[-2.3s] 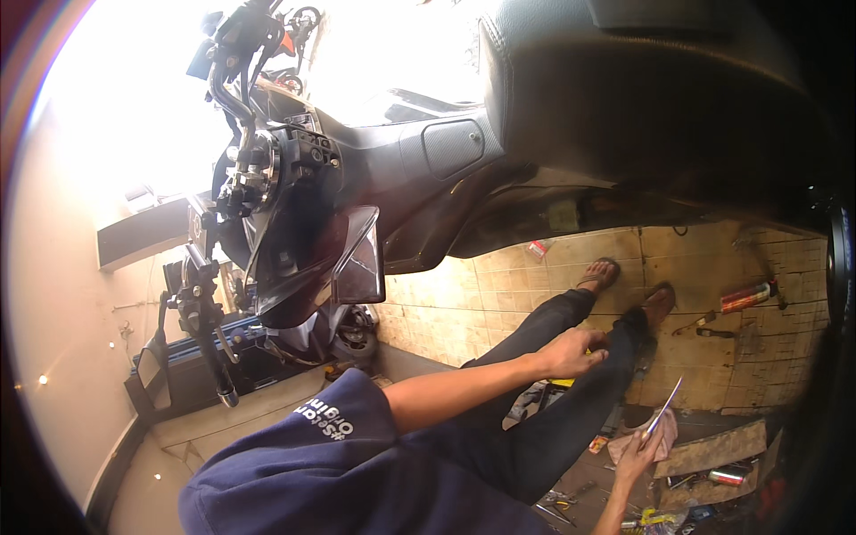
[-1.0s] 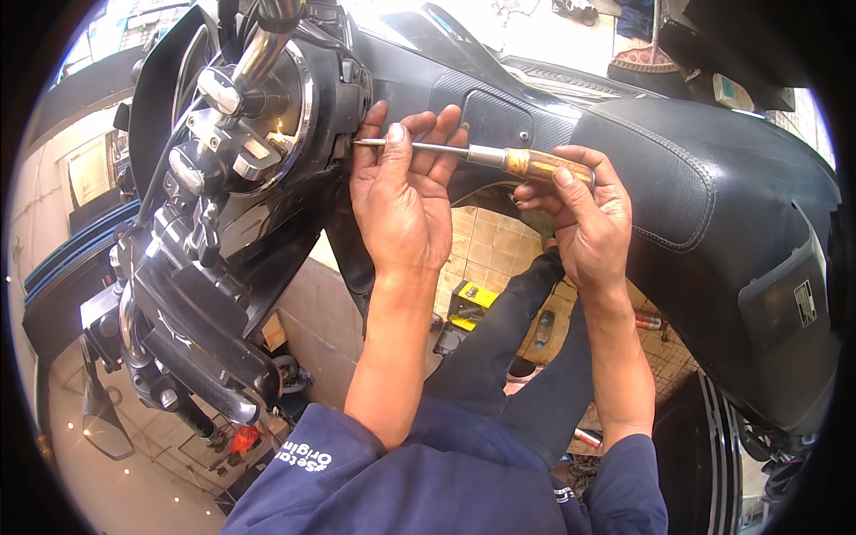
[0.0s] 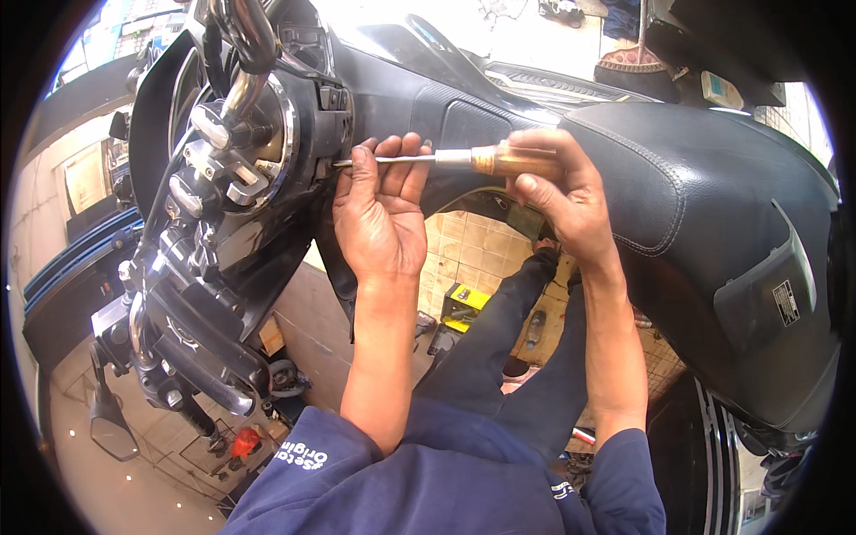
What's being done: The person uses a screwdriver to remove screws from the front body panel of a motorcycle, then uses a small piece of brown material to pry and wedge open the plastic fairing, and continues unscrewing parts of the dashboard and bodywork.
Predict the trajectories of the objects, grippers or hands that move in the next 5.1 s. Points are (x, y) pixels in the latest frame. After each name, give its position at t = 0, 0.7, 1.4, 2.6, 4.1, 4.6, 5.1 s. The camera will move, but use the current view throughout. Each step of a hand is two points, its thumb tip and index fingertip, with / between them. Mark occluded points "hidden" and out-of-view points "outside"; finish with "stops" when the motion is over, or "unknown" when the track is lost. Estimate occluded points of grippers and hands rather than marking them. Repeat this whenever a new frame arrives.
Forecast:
screwdriver with amber handle: (457, 159) (448, 170) (451, 153) (450, 150) (462, 145) (472, 141) (497, 137)
left hand: (350, 154)/(373, 146) (348, 160)/(368, 149) (332, 164)/(346, 151) (327, 168)/(332, 155) (324, 160)/(334, 152) (331, 164)/(343, 142) (357, 161)/(375, 140)
right hand: (514, 177)/(511, 167) (515, 146)/(506, 160) (523, 140)/(512, 133) (526, 148)/(512, 135) (541, 146)/(520, 122) (542, 141)/(528, 119) (561, 144)/(565, 118)

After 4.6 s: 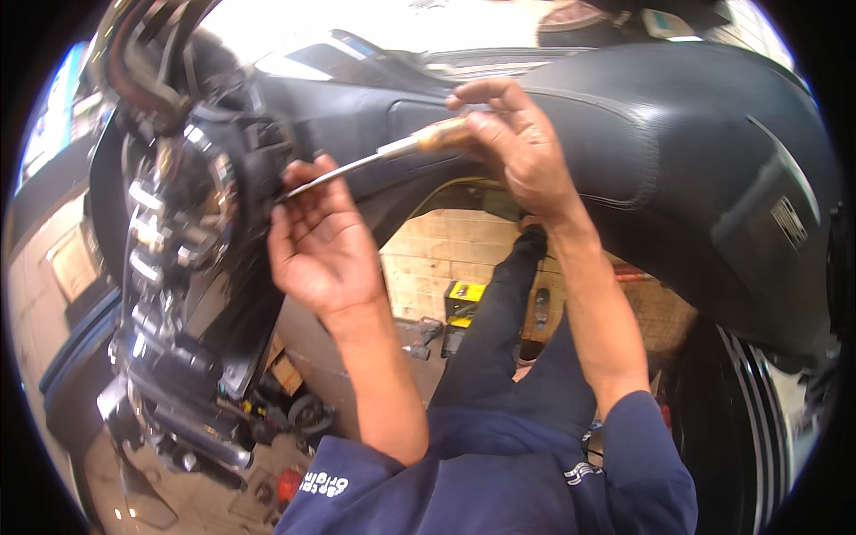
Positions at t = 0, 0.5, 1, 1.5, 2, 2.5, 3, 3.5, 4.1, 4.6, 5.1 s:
screwdriver with amber handle: (397, 148) (419, 136) (378, 109) (370, 116) (369, 133) (369, 121) (371, 113) (373, 111) (375, 112) stops
left hand: (272, 212)/(278, 188) (295, 202)/(306, 177) (293, 138)/(302, 125) (296, 131)/(284, 124) (297, 133)/(302, 123) (282, 137)/(295, 117) (271, 147)/(278, 131) (273, 151)/(277, 133) (272, 152)/(276, 134) (276, 139)/(271, 132) (273, 141)/(266, 138)
right hand: (467, 125)/(447, 108) (487, 122)/(483, 93) (439, 85)/(442, 71) (424, 96)/(426, 85) (398, 116)/(416, 144) (416, 110)/(423, 111) (439, 88)/(420, 81) (436, 93)/(416, 82) (437, 94)/(421, 82) (459, 91)/(441, 81) (462, 95)/(446, 82)

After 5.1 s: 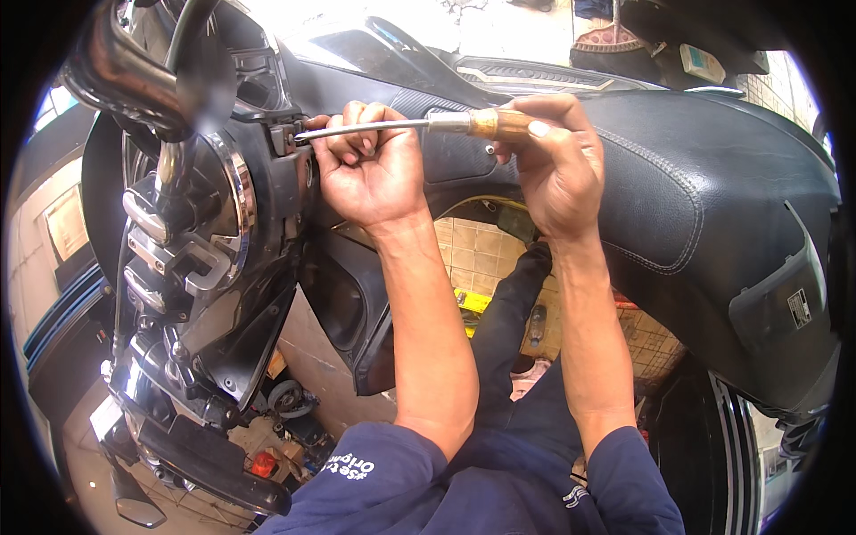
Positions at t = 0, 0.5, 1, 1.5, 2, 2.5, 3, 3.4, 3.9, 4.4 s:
screwdriver with amber handle: (443, 123) (447, 118) (448, 125) (443, 122) (441, 119) (443, 120) (446, 112) (446, 120) (448, 112) (453, 104)
left hand: (311, 125)/(305, 121) (313, 123)/(305, 132) (309, 125)/(312, 142) (309, 125)/(321, 148) (306, 125)/(327, 150) (309, 130)/(327, 152) (311, 124)/(328, 152) (310, 124)/(329, 152) (341, 153)/(351, 135) (297, 147)/(308, 121)
right hand: (538, 122)/(524, 103) (552, 90)/(525, 103) (590, 104)/(561, 121) (518, 96)/(514, 131) (547, 105)/(519, 101) (545, 103)/(515, 84) (547, 98)/(517, 77) (542, 105)/(512, 94) (550, 96)/(522, 80) (550, 101)/(520, 76)

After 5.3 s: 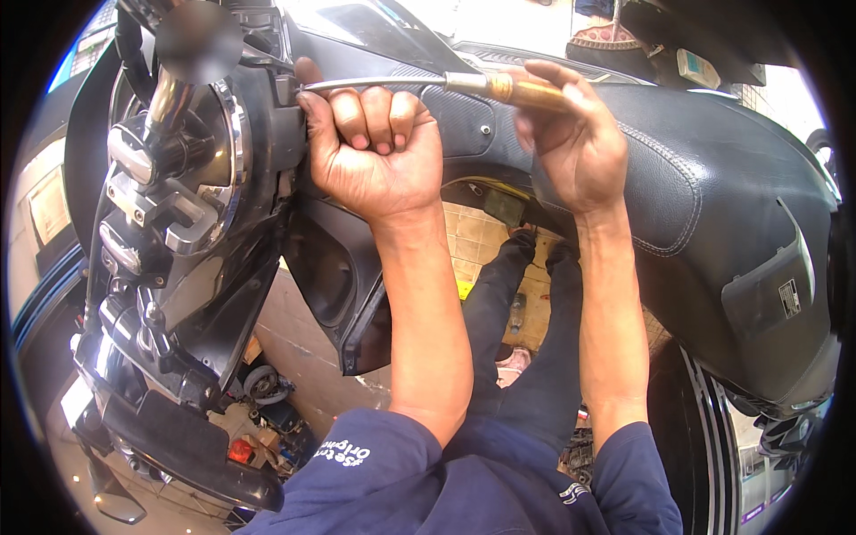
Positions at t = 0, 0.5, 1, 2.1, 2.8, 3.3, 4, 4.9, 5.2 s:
screwdriver with amber handle: (459, 83) (458, 82) (460, 85) (580, 369) (578, 329) (540, 243) (545, 255) (570, 378) (573, 451)
left hand: (289, 103)/(315, 98) (295, 98)/(310, 88) (285, 95)/(314, 102) (490, 220)/(500, 213) (481, 203)/(492, 205) (487, 210)/(499, 202) (486, 203)/(499, 196) (431, 314)/(430, 309) (334, 339)/(339, 330)
right hand: (561, 89)/(529, 62) (550, 90)/(533, 57) (549, 90)/(530, 73) (604, 379)/(604, 376) (599, 344)/(600, 331) (549, 250)/(547, 241) (558, 267)/(556, 259) (565, 401)/(566, 396) (551, 451)/(552, 443)

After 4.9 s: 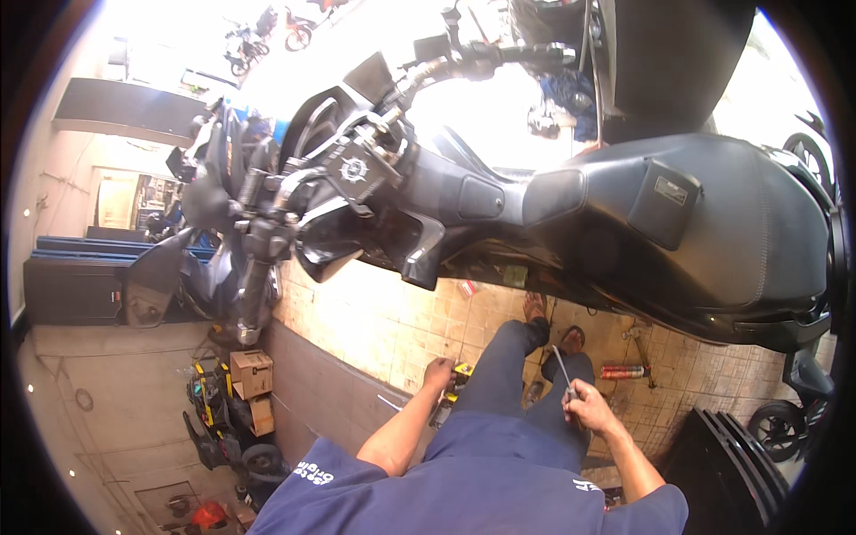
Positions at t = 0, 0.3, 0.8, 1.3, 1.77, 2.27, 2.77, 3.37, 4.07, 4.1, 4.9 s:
screwdriver with amber handle: (568, 381) (576, 429) (435, 213) (412, 209) (435, 187) (425, 176) (414, 177) (437, 189) (421, 198) (421, 199) (406, 175)
left hand: (454, 359)/(453, 359) (375, 339)/(380, 336) (321, 225)/(308, 207) (345, 212)/(332, 193) (354, 208)/(338, 182) (368, 200)/(347, 182) (368, 202)/(330, 178) (375, 208)/(338, 196) (378, 210)/(357, 197) (379, 211)/(357, 197) (378, 215)/(371, 208)
right hand: (567, 405)/(567, 400) (554, 430)/(555, 422) (421, 202)/(420, 189) (411, 184)/(409, 178) (424, 180)/(431, 167) (409, 180)/(403, 174) (408, 183)/(407, 173) (427, 191)/(415, 182) (418, 192)/(412, 182) (417, 194)/(413, 183) (410, 183)/(405, 172)

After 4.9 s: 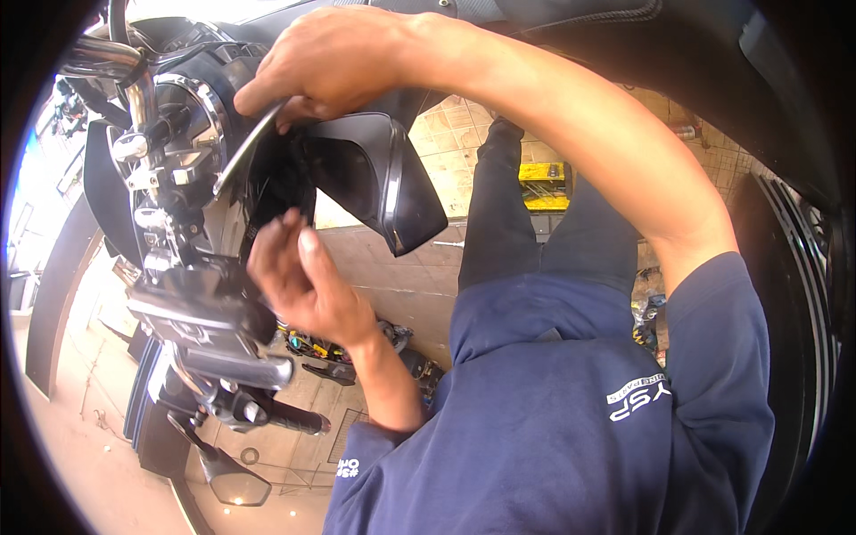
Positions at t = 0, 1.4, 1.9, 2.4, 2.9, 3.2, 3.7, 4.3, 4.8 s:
screwdriver with amber handle: (272, 118) hidden (384, 35) hidden hidden hidden hidden (620, 125) (619, 160)
left hand: (292, 232)/(274, 218) (259, 221)/(273, 160) (279, 213)/(278, 172) (297, 142)/(283, 145) (307, 113)/(302, 130) (293, 118)/(292, 130) (292, 131)/(290, 146) (311, 121)/(301, 112) (374, 183)/(369, 150)
right hand: (287, 121)/(266, 114) (287, 128)/(259, 122) (313, 61)/(323, 44) (339, 47)/(322, 31) (349, 25)/(333, 10) (352, 26)/(338, 13) (348, 36)/(338, 26) (583, 108)/(576, 101) (609, 172)/(610, 155)

